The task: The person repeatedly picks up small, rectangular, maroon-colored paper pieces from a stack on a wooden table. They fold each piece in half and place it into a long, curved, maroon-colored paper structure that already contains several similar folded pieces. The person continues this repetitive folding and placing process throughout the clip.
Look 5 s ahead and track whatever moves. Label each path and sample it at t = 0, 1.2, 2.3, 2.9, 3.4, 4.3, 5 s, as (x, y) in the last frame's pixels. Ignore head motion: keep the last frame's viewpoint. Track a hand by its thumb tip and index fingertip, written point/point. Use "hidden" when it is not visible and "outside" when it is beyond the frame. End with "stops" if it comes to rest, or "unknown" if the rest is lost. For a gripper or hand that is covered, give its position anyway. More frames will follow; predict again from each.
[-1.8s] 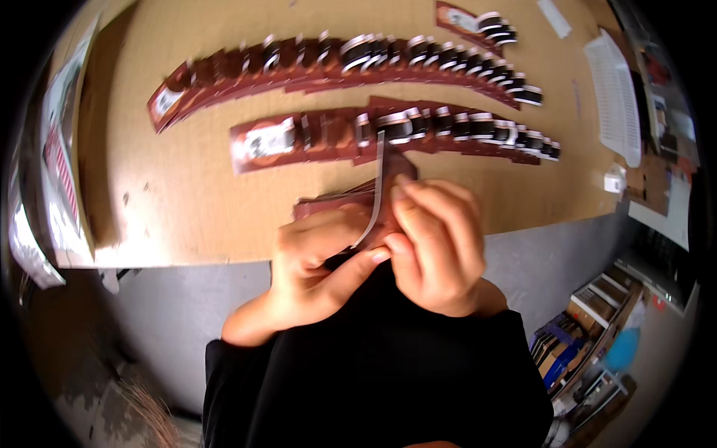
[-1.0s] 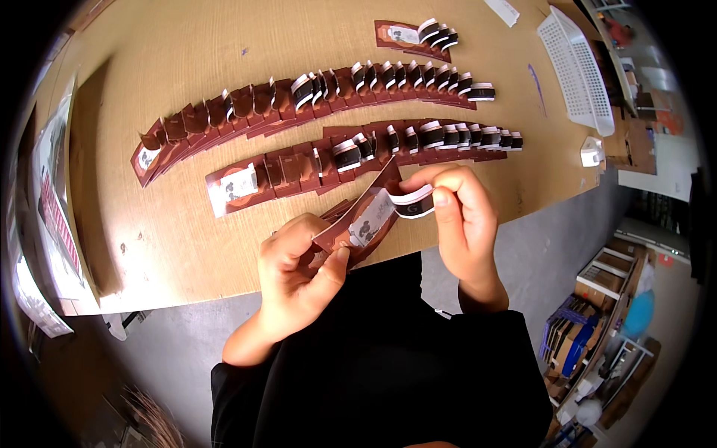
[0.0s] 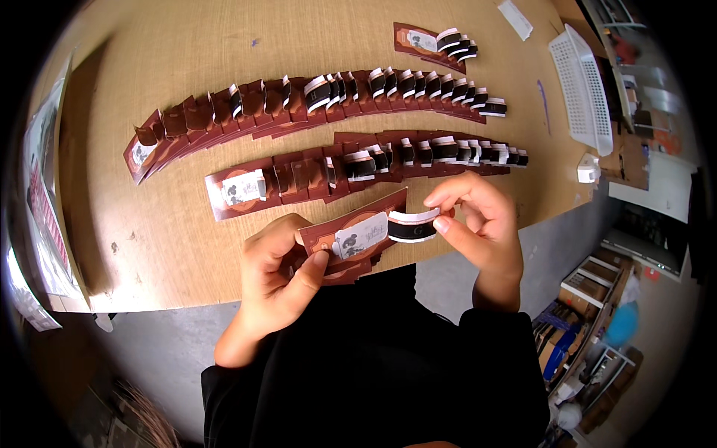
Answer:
maroon paper card with peel flap: (356, 233) (201, 222) (226, 193) stops
maroon paper card with peel flap: hidden (320, 262) (332, 256) (336, 257) (351, 252) (360, 268) (360, 255)
left hand: (323, 252)/(320, 251) (189, 227)/(167, 198) (220, 235)/(200, 216) (294, 274)/(288, 238) (290, 274)/(297, 249) (331, 292)/(340, 274) (352, 294)/(355, 278)
right hand: (437, 219)/(432, 205) (356, 265)/(349, 247) (357, 273)/(338, 242) (356, 270)/(358, 242) (368, 252)/(377, 214) (355, 253)/(382, 228) (356, 269)/(372, 252)

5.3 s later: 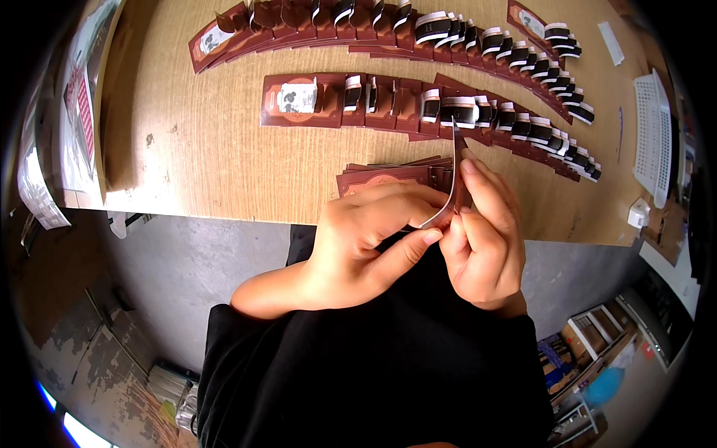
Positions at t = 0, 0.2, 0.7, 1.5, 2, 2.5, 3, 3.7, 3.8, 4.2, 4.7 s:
maroon paper card with peel flap: (456, 193) (459, 193) (445, 198) (304, 164) (272, 102) (282, 101) stops
maroon paper card with peel flap: hidden hidden hidden (381, 201) (381, 201) (381, 201) (387, 200) (457, 188) (460, 187) (482, 175) (496, 179)
left hand: (434, 237)/(439, 222) (440, 236)/(438, 225) (407, 220)/(419, 203) (259, 158)/(258, 141) (238, 101)/(239, 78) (241, 106)/(237, 78) (326, 194)/(330, 168) (416, 219)/(427, 202) (421, 225)/(432, 211) (449, 220)/(456, 209) (464, 218)/(469, 206)
right hand: (455, 213)/(470, 212) (463, 207)/(473, 211) (510, 184)/(508, 183) (469, 187)/(479, 175) (464, 189)/(475, 179) (415, 231)/(414, 168) (418, 229)/(427, 171) (423, 212)/(487, 152) (426, 214)/(487, 158) (468, 203)/(505, 165) (507, 192)/(514, 193)

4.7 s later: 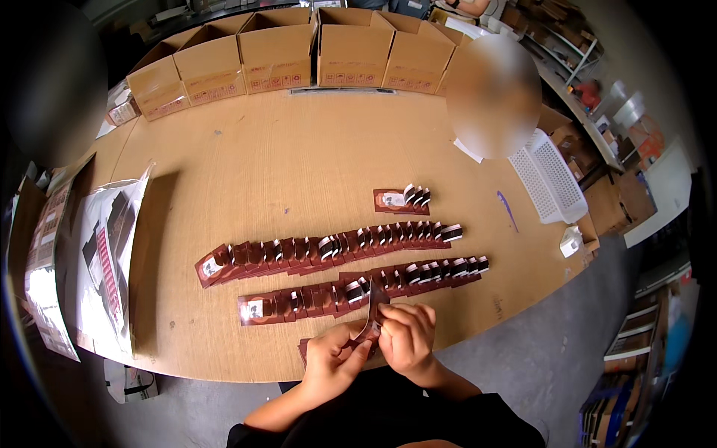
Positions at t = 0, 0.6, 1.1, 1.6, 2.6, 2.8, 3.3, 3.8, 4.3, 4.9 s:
maroon paper card with peel flap: (373, 317) (372, 323) (351, 339) (330, 353) (383, 186) (391, 191) (371, 203) stops
left hand: (367, 344)/(367, 337) (355, 334)/(353, 334) (327, 349)/(324, 345) (305, 364)/(303, 357) (274, 362)/(271, 345) (271, 362)/(268, 347) (288, 361)/(288, 349) (293, 356)/(293, 345) (308, 363)/(307, 343) (317, 366)/(313, 345)
right hand: (386, 320)/(387, 319) (419, 290)/(414, 296) (390, 331)/(395, 310) (364, 347)/(364, 329) (407, 176)/(404, 173) (411, 179)/(409, 178) (376, 277)/(369, 249) (357, 357)/(347, 336) (355, 362)/(355, 330) (357, 365)/(352, 333)

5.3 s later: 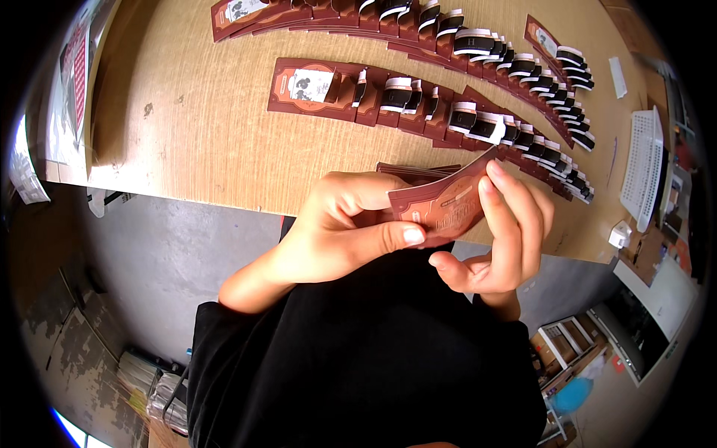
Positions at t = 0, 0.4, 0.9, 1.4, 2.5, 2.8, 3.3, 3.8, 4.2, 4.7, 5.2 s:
maroon paper card with peel flap: (449, 207) (465, 215) (471, 205) (471, 207) (458, 72) outside (217, 2) (217, 3) outside hidden (551, 11)
left hand: (418, 236)/(434, 214) (443, 261)/(445, 235) (451, 255)/(451, 240) (445, 229)/(447, 223) (308, 171)/(311, 154) (273, 168)/(276, 157) (282, 179)/(289, 171) (285, 186)/(291, 176) (283, 190)/(288, 183) (285, 228)/(294, 228) outside
right hand: (442, 250)/(488, 178) (438, 240)/(486, 189) (471, 226)/(489, 222) (543, 196)/(532, 195) (544, 87)/(535, 65) outside outside outside outside unknown

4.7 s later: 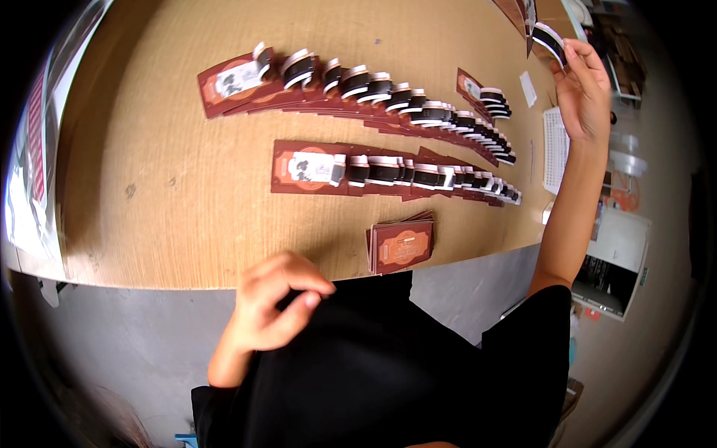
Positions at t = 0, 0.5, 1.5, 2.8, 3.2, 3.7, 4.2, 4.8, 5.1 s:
maroon paper card with peel flap: (519, 13) (476, 61) (464, 85) stops
maroon paper card with peel flap: (403, 245) (403, 245) (403, 245) (410, 244) (412, 246) (441, 254) (465, 244) (478, 236) (482, 234)
left hand: (317, 297)/(331, 294) (556, 415)/(531, 416) (394, 278)/(392, 231) (373, 265)/(377, 218) (372, 266)/(374, 219) (409, 270)/(404, 239) (433, 271)/(435, 260) (453, 279)/(452, 272) (459, 273)/(457, 268)
right hand: (568, 49)/(564, 39) (513, 77)/(510, 72) (483, 212)/(492, 187) (421, 256)/(429, 216) (413, 266)/(420, 223) (439, 271)/(456, 229) (443, 269)/(463, 226) (456, 270)/(472, 240) (463, 261)/(474, 242)

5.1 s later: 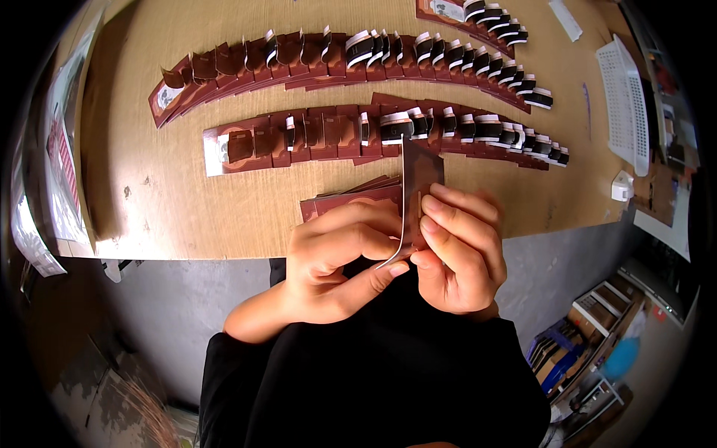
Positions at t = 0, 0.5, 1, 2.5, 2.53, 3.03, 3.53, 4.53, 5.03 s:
maroon paper card with peel flap: (414, 208) (425, 207) (403, 202) (428, 5) stops
maroon paper card with peel flap: hidden hidden hidden (366, 221) (366, 221) (367, 219) (384, 233) (387, 205) (384, 205)
left hand: (405, 265)/(395, 257) (391, 237)/(389, 228) (368, 227)/(362, 221) (343, 254)/(327, 184) (342, 254)/(328, 185) (346, 254)/(329, 188) (340, 258)/(339, 216) (368, 254)/(367, 244) (371, 258)/(372, 250)
right hand: (406, 248)/(424, 220) (478, 198)/(473, 198) (475, 179)/(481, 166) (464, 112)/(462, 96) (457, 137)/(454, 119) (406, 243)/(389, 193) (418, 249)/(421, 203) (368, 234)/(397, 194) (376, 239)/(400, 203)

